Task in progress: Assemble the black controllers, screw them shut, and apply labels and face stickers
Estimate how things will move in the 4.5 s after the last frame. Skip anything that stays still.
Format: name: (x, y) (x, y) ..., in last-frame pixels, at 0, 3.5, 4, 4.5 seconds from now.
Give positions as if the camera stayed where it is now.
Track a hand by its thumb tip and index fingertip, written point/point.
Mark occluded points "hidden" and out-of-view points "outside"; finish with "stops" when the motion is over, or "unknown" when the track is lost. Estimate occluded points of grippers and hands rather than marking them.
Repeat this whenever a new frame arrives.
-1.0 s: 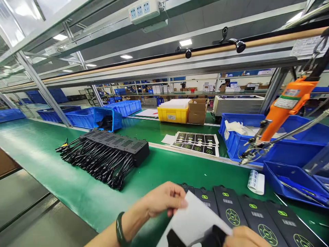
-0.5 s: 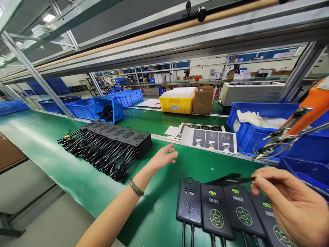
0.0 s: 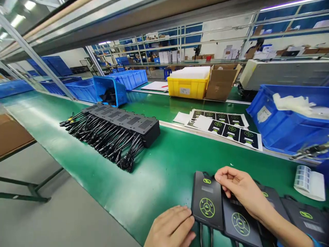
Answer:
black and green face sticker: (207, 199) (229, 216) stops
right hand: (214, 174)/(215, 181) outside outside outside/(283, 218)

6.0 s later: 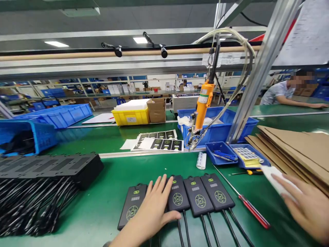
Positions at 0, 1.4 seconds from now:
black controller with cables: (154, 199) (164, 207)
black controller with cables: (198, 196) (186, 198)
black controller with cables: (217, 191) (192, 192)
white cloth glove: (280, 182) (303, 208)
left hand: (178, 214)/(173, 178) (167, 229)/(166, 171)
right hand: (281, 189)/(271, 176) (187, 210)/(188, 184)

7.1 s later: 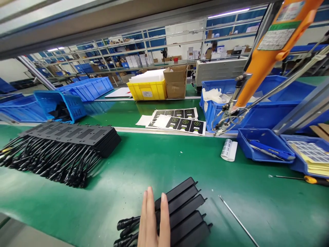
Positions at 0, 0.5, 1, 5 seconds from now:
black controller with cables: hidden (177, 193) (174, 211) hidden
black controller with cables: hidden (180, 201) (181, 214) hidden
black controller with cables: hidden (184, 211) (189, 217) hidden
black controller with cables: hidden (188, 223) (198, 220) hidden
black controller with cables: hidden (193, 237) (206, 220) hidden
long red-handled screwdriver: (244, 228) (257, 214) (276, 191) (276, 191)
plain black controller with cables: (101, 134) (101, 134) (101, 134) (95, 139)

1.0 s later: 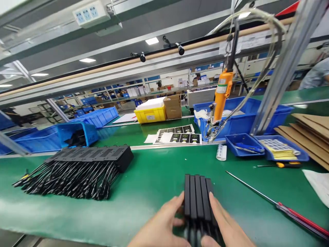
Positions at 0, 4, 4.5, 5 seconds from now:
stack of black controllers: (122, 158) (120, 160) (167, 158) (205, 165)
plain black controller with cables: (119, 152) (116, 155) (165, 153) (204, 160)
left hand: outside/(191, 190) (120, 158)/(120, 161) (164, 153)/(158, 161) (200, 164)/(197, 150)

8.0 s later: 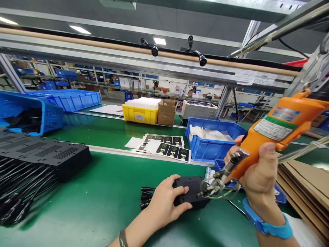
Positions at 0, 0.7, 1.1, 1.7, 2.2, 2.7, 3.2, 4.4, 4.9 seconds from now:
orange electric screwdriver: (270, 134) (248, 119) (248, 129) (260, 91) (225, 115) (240, 108) (215, 108) (238, 116) (225, 127)
right hand: (274, 143)/(238, 139) (250, 123)/(219, 125) (244, 137)/(219, 140) (271, 88)/(231, 99) (225, 117)/(206, 123) (239, 109)/(212, 115) (217, 109)/(196, 115) (255, 100)/(216, 111) (229, 124)/(202, 128)

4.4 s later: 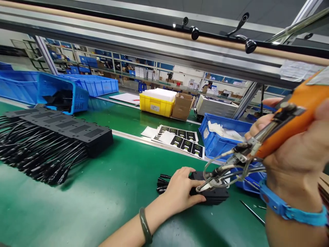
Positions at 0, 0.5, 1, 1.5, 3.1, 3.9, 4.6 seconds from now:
plain black controller with cables: (211, 186) (211, 186) (211, 186) (176, 162) stops
orange electric screwdriver: (298, 113) (273, 125) (281, 132) outside (324, 116) (277, 124) (278, 113)
left hand: (206, 203)/(204, 187) (205, 201)/(202, 188) (205, 200)/(206, 187) (171, 164)/(174, 156) (200, 208)/(202, 185) (200, 207)/(202, 185) (203, 204)/(203, 185)
right hand: outside/(270, 105) (291, 121)/(241, 123) (294, 135)/(244, 136) outside/(296, 118) outside/(297, 107) (281, 130)/(249, 131) (288, 116)/(249, 117)

